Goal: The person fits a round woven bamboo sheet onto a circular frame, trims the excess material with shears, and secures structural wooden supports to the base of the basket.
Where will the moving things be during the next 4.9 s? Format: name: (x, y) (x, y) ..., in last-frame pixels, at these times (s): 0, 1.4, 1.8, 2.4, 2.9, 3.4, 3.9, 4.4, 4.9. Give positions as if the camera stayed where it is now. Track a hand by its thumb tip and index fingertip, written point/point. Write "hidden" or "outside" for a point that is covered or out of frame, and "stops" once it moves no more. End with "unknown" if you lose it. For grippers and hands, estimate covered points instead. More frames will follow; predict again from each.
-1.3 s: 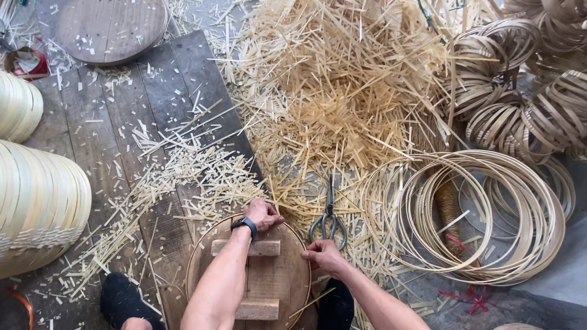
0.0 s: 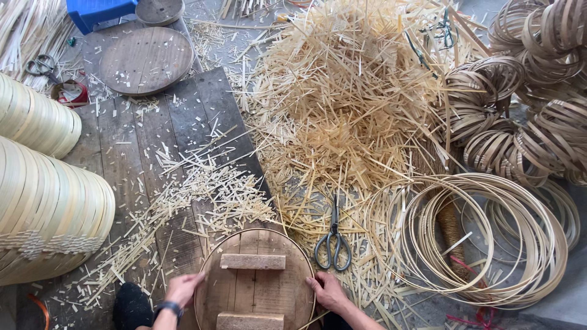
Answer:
round wooden mold with two cleats: (254, 286) (255, 277) (255, 276) (254, 258) (270, 251) (268, 237) (293, 269) (268, 264) (261, 268)
round woven bamboo tray: (254, 286) (254, 278) (254, 277) (215, 245) (248, 239) (257, 232) (233, 248) (178, 240) (248, 272)
left hand: (208, 269)/(203, 273) (221, 304)/(218, 316) (217, 305)/(214, 317) (216, 273)/(204, 279) (244, 268)/(228, 261) (242, 269)/(229, 246) (202, 251)/(190, 239) (93, 264)/(97, 260) (181, 280)/(189, 277)
right hand: (307, 278)/(314, 285) (306, 281)/(309, 283) (306, 280)/(310, 281) (220, 269)/(226, 251) (254, 299)/(262, 266) (242, 275)/(254, 252) (333, 261)/(307, 254) (307, 255)/(283, 258) (323, 289)/(318, 288)

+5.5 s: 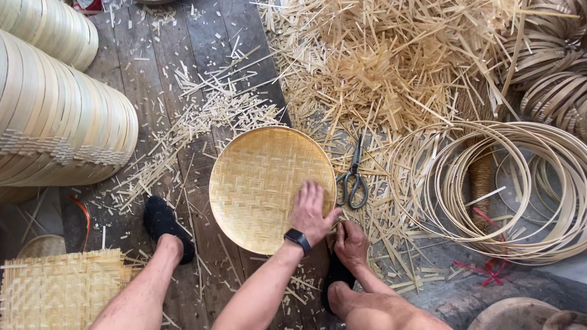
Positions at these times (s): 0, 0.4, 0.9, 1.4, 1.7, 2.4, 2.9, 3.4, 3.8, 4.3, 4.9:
round woven bamboo tray: (272, 190) (255, 198) (253, 185) (194, 108) outside outside outside outside outside hidden hidden
square woven bamboo sheet: (62, 291) (62, 291) (62, 291) (62, 291) (62, 291) (62, 291) (62, 291) (62, 291) outside outside outside
short flat bamboo strip: (338, 220) (330, 229) (325, 220) (320, 210) (320, 212) (317, 213) (317, 211) (317, 211) (320, 203) (330, 194) (325, 196)
left hand: (337, 207)/(317, 183) (309, 242)/(296, 223) (277, 249)/(283, 230) (121, 168)/(117, 179) outside outside outside outside outside outside outside
right hand: (339, 225)/(341, 227) (337, 225)/(339, 224) (333, 227)/(334, 225) (331, 221)/(332, 219) (331, 221)/(331, 217) (326, 218)/(326, 216) (327, 216)/(327, 215) (328, 218)/(327, 214) (330, 213)/(331, 214) (339, 207)/(342, 206) (334, 211)/(340, 211)

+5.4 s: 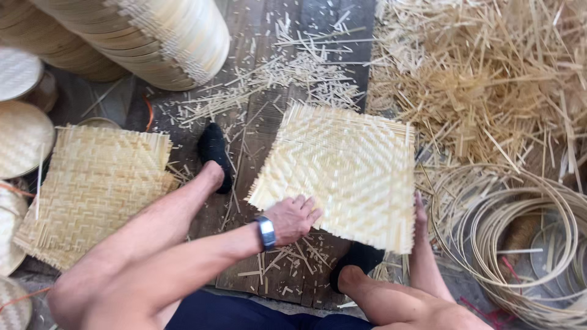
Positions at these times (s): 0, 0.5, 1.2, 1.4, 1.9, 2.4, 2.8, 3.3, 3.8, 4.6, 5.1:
square woven bamboo sheet: (338, 174) (332, 172) (357, 163) (367, 184) (354, 170) (331, 164) (330, 172) (327, 172) (320, 174) (311, 168) (340, 174)
thin bamboo hoop: hidden hidden hidden hidden hidden hidden hidden (499, 228) (499, 228) (550, 244) (579, 240)
left hand: (309, 217)/(317, 205) (276, 165)/(261, 157) (309, 183)/(306, 186) (354, 226)/(356, 220) (327, 207)/(330, 204) (283, 168)/(275, 164) (278, 169)/(267, 161) (276, 171)/(267, 165) (270, 170)/(267, 165) (259, 146)/(235, 134) (338, 160)/(334, 143)
right hand: (406, 195)/(391, 195) (377, 193)/(384, 189) (326, 195)/(335, 169) (326, 196)/(336, 169) (326, 199)/(336, 174) (325, 198)/(333, 170) (372, 177)/(396, 166) (375, 182)/(387, 187) (374, 183)/(381, 188) (474, 257)/(477, 258) outside

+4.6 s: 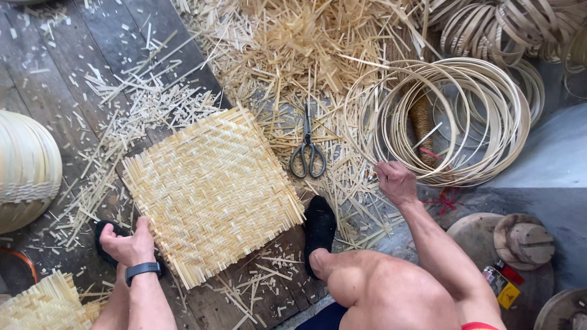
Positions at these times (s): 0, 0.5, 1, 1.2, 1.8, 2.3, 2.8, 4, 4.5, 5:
square woven bamboo sheet: (213, 194) (218, 180) stops
thin bamboo hoop: (413, 119) (419, 106) (490, 78) (500, 71) (232, 107) (224, 144) (198, 69) (259, 207) (218, 160) (189, 136)
left hand: (142, 216)/(106, 226) (195, 187)/(182, 175) (187, 183)/(182, 176) (183, 184)/(180, 177) (116, 165)/(133, 156) (125, 185)/(135, 194) (149, 199)/(155, 180) (138, 188)/(182, 197) (68, 194)/(106, 207) (82, 208)/(107, 220)
right hand: (376, 169)/(378, 168) (440, 105)/(437, 102) (538, 95)/(529, 91) (551, 95)/(536, 101) (307, 189)/(297, 165) (300, 94)/(288, 109) (313, 98)/(293, 108) (205, 167)/(215, 126) (297, 85)/(286, 105) (297, 97)/(274, 111)

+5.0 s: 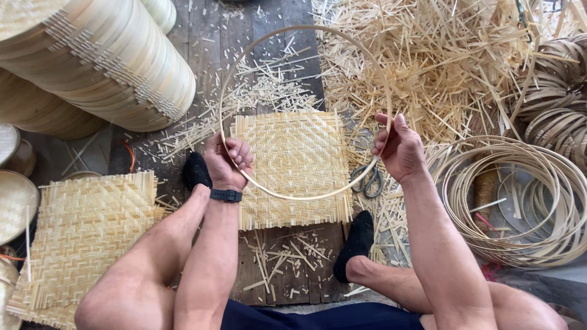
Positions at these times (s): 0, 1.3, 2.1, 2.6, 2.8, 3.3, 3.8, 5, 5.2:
thin bamboo hoop: (305, 113) (285, 163) (285, 164) (286, 165) (285, 166) (284, 167) (292, 169) (294, 169) (292, 176)
left hand: (217, 127)/(229, 143) (233, 176)/(228, 171) (234, 177)/(229, 175) (235, 179)/(230, 180) (234, 178)/(230, 179) (240, 157)/(234, 149) (284, 126)/(286, 129) (292, 123)/(282, 134) (292, 124)/(282, 136)
right hand: (404, 114)/(379, 119) (336, 160)/(339, 144) (335, 163)/(342, 158) (335, 163)/(340, 161) (335, 165)/(340, 162) (331, 165)/(335, 158) (277, 229)/(278, 193) (318, 115)/(318, 124) (326, 133)/(327, 153)

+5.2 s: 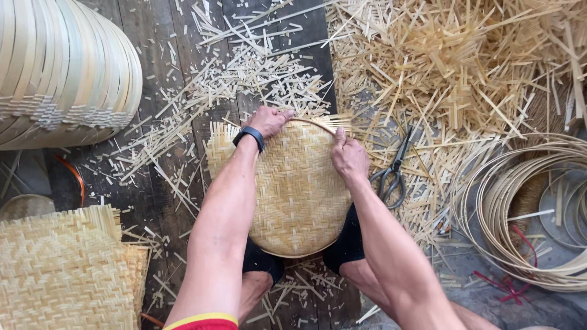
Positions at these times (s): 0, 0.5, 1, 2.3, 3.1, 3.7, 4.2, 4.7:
round wooden mold with two cleats: hidden hidden hidden hidden (288, 158) (289, 191) (290, 190) (303, 206)
square woven bamboo sheet: (292, 183) (292, 186) (292, 190) (284, 183) (287, 169) (289, 191) (288, 190) (298, 204)
thin bamboo hoop: (295, 187) (296, 190) (293, 190) (284, 184) (287, 171) (289, 191) (290, 191) (303, 206)
left hand: (293, 110)/(280, 124) (288, 111)/(280, 121) (226, 154)/(228, 160) (199, 169)/(206, 175) (177, 170)/(184, 154) (246, 183)/(215, 176) (274, 208)/(233, 188) (285, 211)/(258, 184)
right hand: (341, 128)/(341, 147) (308, 102)/(306, 101) (234, 142)/(259, 130) (389, 219)/(395, 207) (398, 179)/(379, 172) (343, 178)/(357, 159) (313, 193)/(308, 162) (352, 188)/(352, 179)

